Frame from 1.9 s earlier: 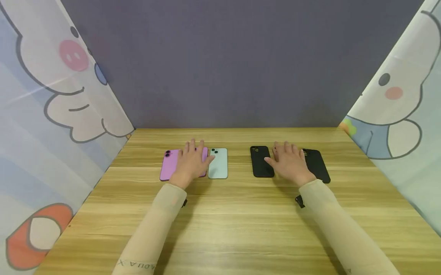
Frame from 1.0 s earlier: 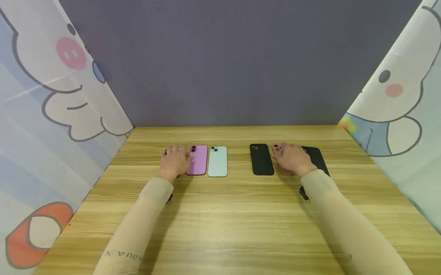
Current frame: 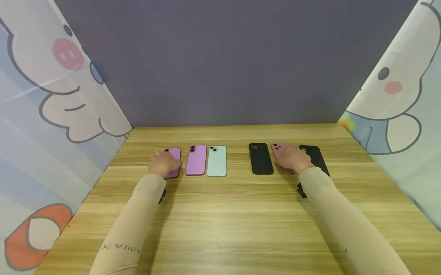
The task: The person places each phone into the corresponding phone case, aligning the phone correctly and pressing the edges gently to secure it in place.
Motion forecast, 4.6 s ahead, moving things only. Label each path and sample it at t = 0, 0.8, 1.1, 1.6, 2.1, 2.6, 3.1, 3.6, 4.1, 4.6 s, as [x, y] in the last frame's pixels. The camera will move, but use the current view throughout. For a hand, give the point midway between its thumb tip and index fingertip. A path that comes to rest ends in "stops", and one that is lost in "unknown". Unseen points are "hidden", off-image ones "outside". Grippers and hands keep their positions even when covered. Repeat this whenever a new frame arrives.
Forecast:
purple phone: [171, 163] [171, 163] [171, 163] [170, 163] [171, 162] [170, 162] [172, 162] [176, 159] [182, 156] [187, 154]
pink phone case: [284, 158] [284, 158] [284, 158] [283, 157] [284, 157] [284, 158] [282, 156] [282, 154] [280, 152] [278, 151]
left hand: [169, 161] [169, 161] [168, 160] [166, 160] [167, 163] [161, 163] [158, 160] [163, 158] [171, 155] [176, 153]

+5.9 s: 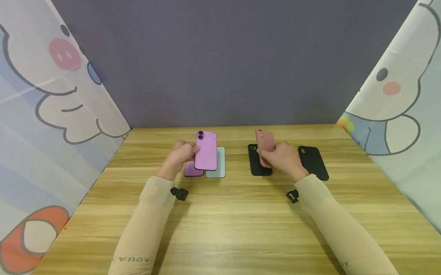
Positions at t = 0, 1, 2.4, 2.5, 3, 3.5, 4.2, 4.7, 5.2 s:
purple phone: [206, 150] [213, 148] [224, 148] [226, 148] [228, 149] [230, 148] [233, 149] stops
pink phone case: [266, 148] [259, 146] [247, 146] [246, 145] [244, 146] [241, 146] stops
left hand: [195, 148] [203, 146] [214, 145] [215, 145] [219, 146] [223, 147] [226, 148] stops
right hand: [265, 155] [257, 152] [245, 152] [244, 152] [241, 151] [239, 153] [235, 154] [240, 146] [243, 149]

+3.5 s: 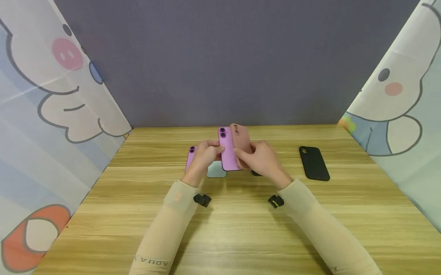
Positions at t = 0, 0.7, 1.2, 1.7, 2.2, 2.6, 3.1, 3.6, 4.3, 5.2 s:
purple phone: [231, 148] [234, 149] [234, 149] [235, 150] [238, 151] [239, 150] [240, 149] [239, 147] [236, 139] [234, 139]
pink phone case: [242, 146] [239, 147] [240, 145] [241, 148] [240, 150] [240, 150] [240, 149] [239, 146] [236, 139] [234, 139]
left hand: [224, 147] [227, 148] [227, 147] [229, 148] [230, 148] [229, 146] [231, 145] [229, 142] [226, 137] [224, 136]
right hand: [240, 153] [236, 153] [241, 146] [244, 148] [246, 150] [246, 149] [245, 148] [245, 144] [246, 146] [246, 152]

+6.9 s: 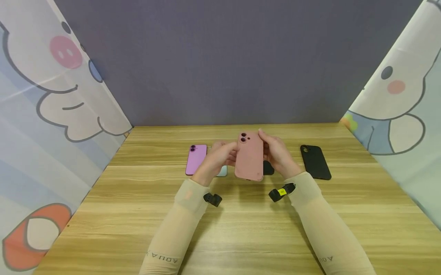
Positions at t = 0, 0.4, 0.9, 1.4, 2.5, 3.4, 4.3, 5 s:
purple phone: [250, 156] [250, 156] [248, 155] [241, 144] [238, 139] [237, 141] [236, 133] [239, 131]
pink phone case: [250, 156] [250, 156] [248, 155] [241, 144] [238, 139] [237, 141] [236, 132] [239, 130]
left hand: [241, 151] [241, 152] [239, 149] [230, 142] [225, 136] [217, 133] [215, 130] [220, 133]
right hand: [257, 136] [257, 137] [256, 136] [249, 144] [249, 151] [253, 144] [253, 143] [262, 136]

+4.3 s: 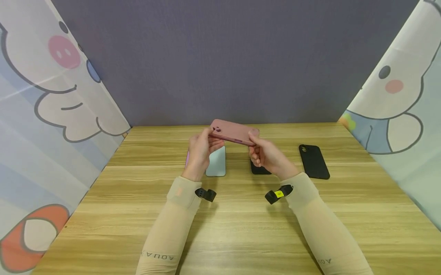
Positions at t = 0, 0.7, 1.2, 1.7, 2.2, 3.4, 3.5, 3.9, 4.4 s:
left hand: [214, 130] [218, 133] [220, 134] [220, 134] [220, 137] [222, 139] [222, 139] [221, 138] [220, 133]
right hand: [252, 143] [261, 136] [262, 137] [262, 137] [259, 136] stops

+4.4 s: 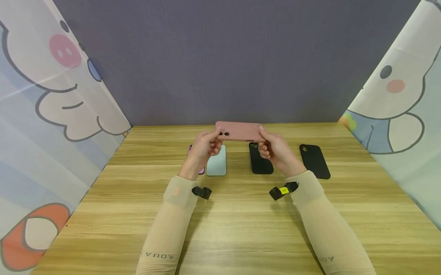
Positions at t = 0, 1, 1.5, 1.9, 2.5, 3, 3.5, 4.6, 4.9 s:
purple phone: [240, 131] [245, 138] [244, 135] [243, 133] [237, 133] [239, 138] stops
pink phone case: [240, 131] [245, 138] [244, 134] [243, 132] [237, 133] [239, 138] stops
left hand: [221, 133] [220, 133] [220, 130] [222, 129] [230, 137] [226, 141] [228, 145] [231, 144] [227, 146]
right hand: [260, 133] [263, 131] [264, 129] [263, 128] [256, 132] [255, 136] [250, 137] stops

